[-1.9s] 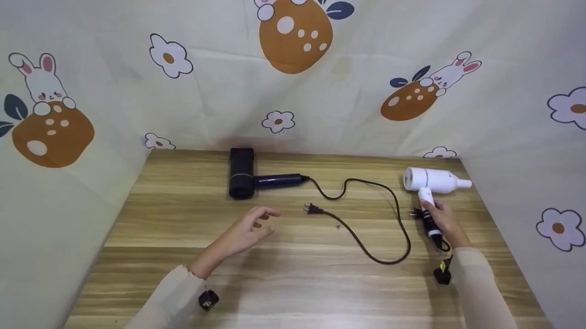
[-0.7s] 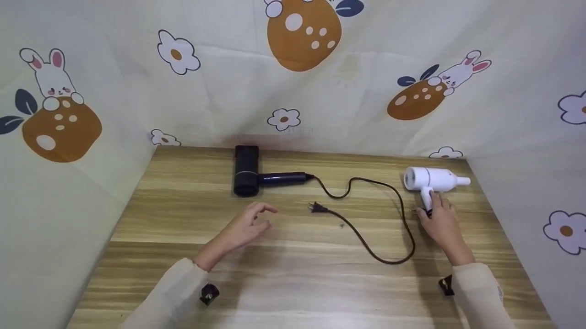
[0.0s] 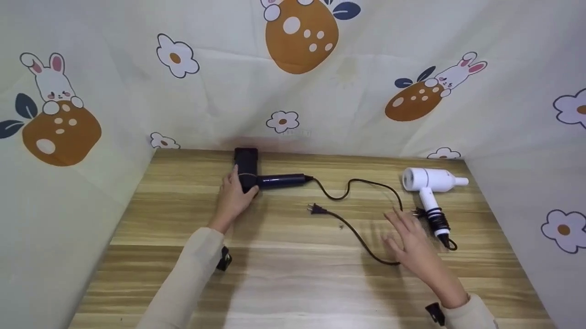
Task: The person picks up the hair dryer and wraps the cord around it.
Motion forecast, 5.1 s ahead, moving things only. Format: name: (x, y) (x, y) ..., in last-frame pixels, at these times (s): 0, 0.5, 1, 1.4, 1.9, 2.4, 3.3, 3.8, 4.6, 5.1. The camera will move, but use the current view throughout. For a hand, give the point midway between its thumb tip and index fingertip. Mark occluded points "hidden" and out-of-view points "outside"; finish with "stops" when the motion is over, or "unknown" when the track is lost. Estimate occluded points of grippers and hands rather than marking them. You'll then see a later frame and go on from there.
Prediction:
black hair dryer with cord: (260, 181) (260, 184) (267, 207) (271, 203) (287, 208) (298, 216) (295, 230) (289, 214) (298, 228) (298, 231)
left hand: (244, 178) (253, 184) (248, 197) (260, 204) (270, 197) (277, 203) (274, 215) (266, 202) (279, 208) (279, 209)
right hand: (383, 227) (372, 239) (362, 244) (364, 243) (383, 210) (359, 228) (367, 224) (353, 233) (371, 225) (370, 217)

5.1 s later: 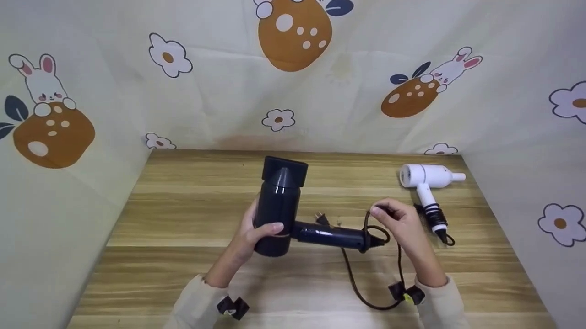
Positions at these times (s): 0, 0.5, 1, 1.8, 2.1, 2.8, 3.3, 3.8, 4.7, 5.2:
black hair dryer with cord: (295, 230) (289, 218) (284, 206) (284, 203) (285, 203) (296, 220) (294, 226) (285, 211) (285, 209) (278, 208)
left hand: (275, 208) (267, 205) (262, 197) (262, 189) (265, 191) (278, 200) (276, 208) (263, 198) (262, 196) (257, 196)
right hand: (367, 215) (350, 227) (341, 235) (348, 230) (357, 223) (354, 209) (354, 209) unknown

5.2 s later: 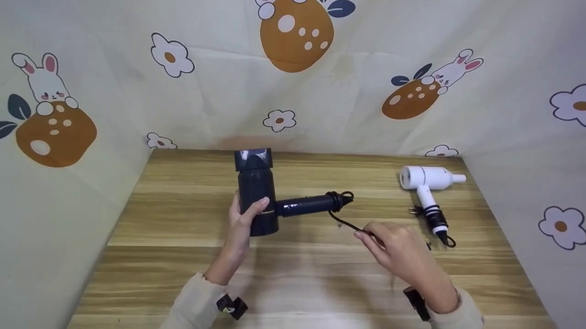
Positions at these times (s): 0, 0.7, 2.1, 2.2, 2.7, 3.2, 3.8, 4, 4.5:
black hair dryer with cord: (278, 208) (290, 221) (287, 217) (285, 215) (275, 201) (280, 210) (291, 219) (297, 228) (299, 237)
left hand: (257, 196) (272, 205) (264, 205) (262, 204) (252, 193) (257, 199) (271, 205) (277, 210) (280, 215)
right hand: (357, 238) (353, 231) (351, 224) (351, 228) (338, 238) (344, 243) (358, 238) (362, 230) (360, 228)

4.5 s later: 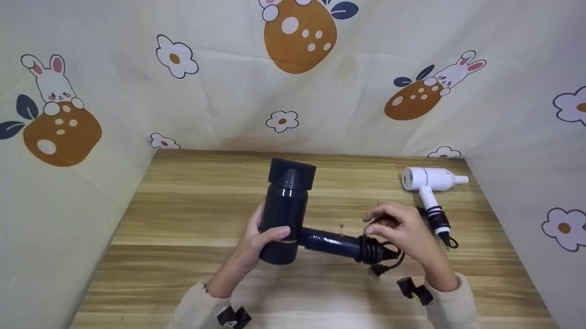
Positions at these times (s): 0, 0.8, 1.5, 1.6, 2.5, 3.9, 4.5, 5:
black hair dryer with cord: (302, 237) (293, 223) (287, 210) (286, 207) (298, 230) (297, 226) (295, 217) (298, 215)
left hand: (283, 215) (271, 210) (265, 198) (266, 197) (281, 210) (276, 212) (274, 204) (277, 202)

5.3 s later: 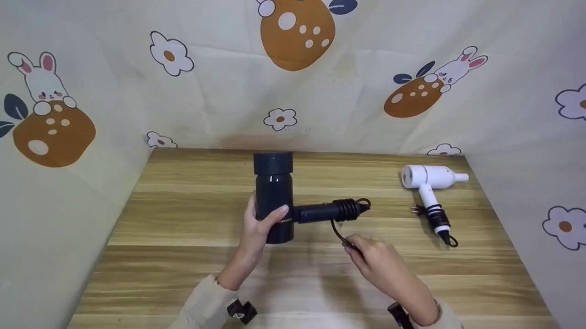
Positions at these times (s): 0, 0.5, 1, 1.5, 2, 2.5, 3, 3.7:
black hair dryer with cord: (295, 214) (300, 228) (303, 240) (304, 244) (310, 245) (317, 236) (362, 212) (371, 194)
left hand: (274, 200) (284, 209) (288, 217) (292, 221) (304, 221) (304, 205) (292, 212) (289, 216)
right hand: (343, 249) (352, 238) (355, 234) (345, 246) (329, 264) (331, 257) (365, 234) (375, 209)

